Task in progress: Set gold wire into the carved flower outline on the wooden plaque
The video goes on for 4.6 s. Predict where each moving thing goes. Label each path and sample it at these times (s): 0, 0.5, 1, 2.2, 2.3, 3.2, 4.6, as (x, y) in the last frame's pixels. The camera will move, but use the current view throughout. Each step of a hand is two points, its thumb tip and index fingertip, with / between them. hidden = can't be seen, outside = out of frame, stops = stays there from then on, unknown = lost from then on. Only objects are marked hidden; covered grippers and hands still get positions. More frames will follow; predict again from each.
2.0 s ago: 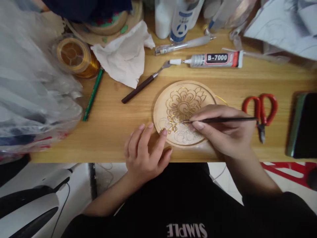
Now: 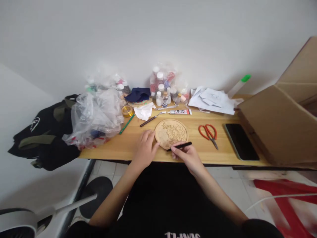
round wooden plaque with flower design: (171, 134) (170, 140) stops
black tweezers: (180, 146) (196, 115) (185, 115) stops
left hand: (158, 142)/(156, 133) (154, 140)/(159, 132) (174, 139)/(170, 126) (176, 141)/(172, 126) (175, 139)/(172, 126) stops
right hand: (172, 147)/(173, 147) (186, 115)/(187, 114) (177, 116)/(178, 116) stops

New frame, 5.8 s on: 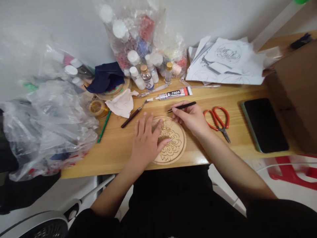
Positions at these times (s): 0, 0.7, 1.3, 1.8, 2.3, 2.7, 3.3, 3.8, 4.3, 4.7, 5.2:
black tweezers: (182, 106) (182, 105) (166, 98) (167, 99) (173, 95) (171, 96) (185, 89) (178, 96) (175, 101) (163, 117) (155, 136)
left hand: (169, 138)/(162, 120) (160, 113)/(163, 112) (160, 115)/(163, 116) (159, 113)/(160, 112) (157, 112)/(159, 114) (158, 115)/(160, 117) (160, 114)/(160, 117) (158, 110)/(160, 113) (158, 113)/(160, 115) stops
right hand: (170, 108)/(172, 108) (171, 107)/(174, 106) (163, 98)/(165, 98) (165, 102)/(165, 102) (170, 95)/(171, 95) (167, 97)/(168, 98) (178, 81)/(181, 92) (167, 90)/(176, 102) (166, 91)/(174, 105) (159, 123)/(156, 121) (158, 127)/(156, 128)

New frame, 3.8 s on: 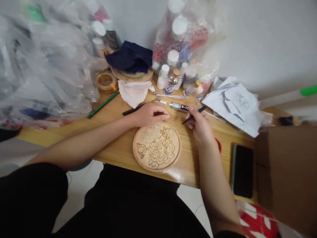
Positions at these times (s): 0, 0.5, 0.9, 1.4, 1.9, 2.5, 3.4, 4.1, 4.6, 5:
black tweezers: (195, 114) (190, 117) (175, 127) (155, 140) (156, 141) (163, 132) (166, 136) (187, 115) stops
left hand: (169, 117)/(168, 120) (166, 119)/(167, 122) (168, 119)/(166, 122) (167, 119)/(167, 121) (167, 118)/(167, 121) (168, 120)/(166, 122) (167, 120)/(167, 122) (164, 146)/(174, 126) (158, 86)/(169, 106) (158, 92)/(166, 103)
right hand: (188, 104)/(188, 118) (187, 105)/(186, 120) (167, 130)/(165, 127) (162, 133)/(159, 133) (153, 141)/(153, 139) (165, 125)/(165, 127) (161, 127)/(162, 134) (188, 106)/(184, 113) (192, 106)/(185, 113) (192, 105)/(184, 113)

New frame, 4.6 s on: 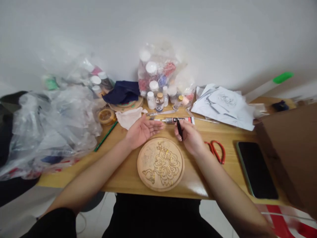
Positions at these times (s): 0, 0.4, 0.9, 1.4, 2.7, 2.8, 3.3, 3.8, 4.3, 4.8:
black tweezers: (179, 128) (179, 129) (178, 129) hidden (204, 88) (204, 87) (201, 89) (203, 87) hidden (191, 101)
left hand: (147, 111)/(161, 124) (150, 114)/(158, 122) (156, 125)/(156, 123) unknown

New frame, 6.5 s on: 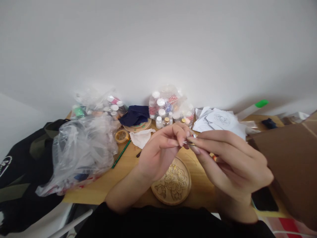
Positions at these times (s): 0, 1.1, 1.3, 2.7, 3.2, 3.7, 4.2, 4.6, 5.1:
black tweezers: (197, 145) (196, 145) (196, 145) (201, 137) (200, 136) (203, 138) (200, 136) (194, 137) (192, 136)
left hand: (181, 140)/(181, 149) (180, 140)/(181, 148) (179, 142)/(180, 148) (186, 133)/(194, 134) (186, 133)/(194, 133) (185, 130)/(185, 130) (184, 129)/(184, 131) (181, 128)/(184, 132) (181, 128)/(184, 131)
right hand: (194, 147)/(190, 141) (194, 147)/(190, 142) (194, 147)/(190, 141) (198, 140)/(198, 136) (200, 137)/(197, 136) (203, 139)/(202, 138) (202, 137)/(200, 134) (198, 138)/(194, 136) (195, 138)/(195, 138)

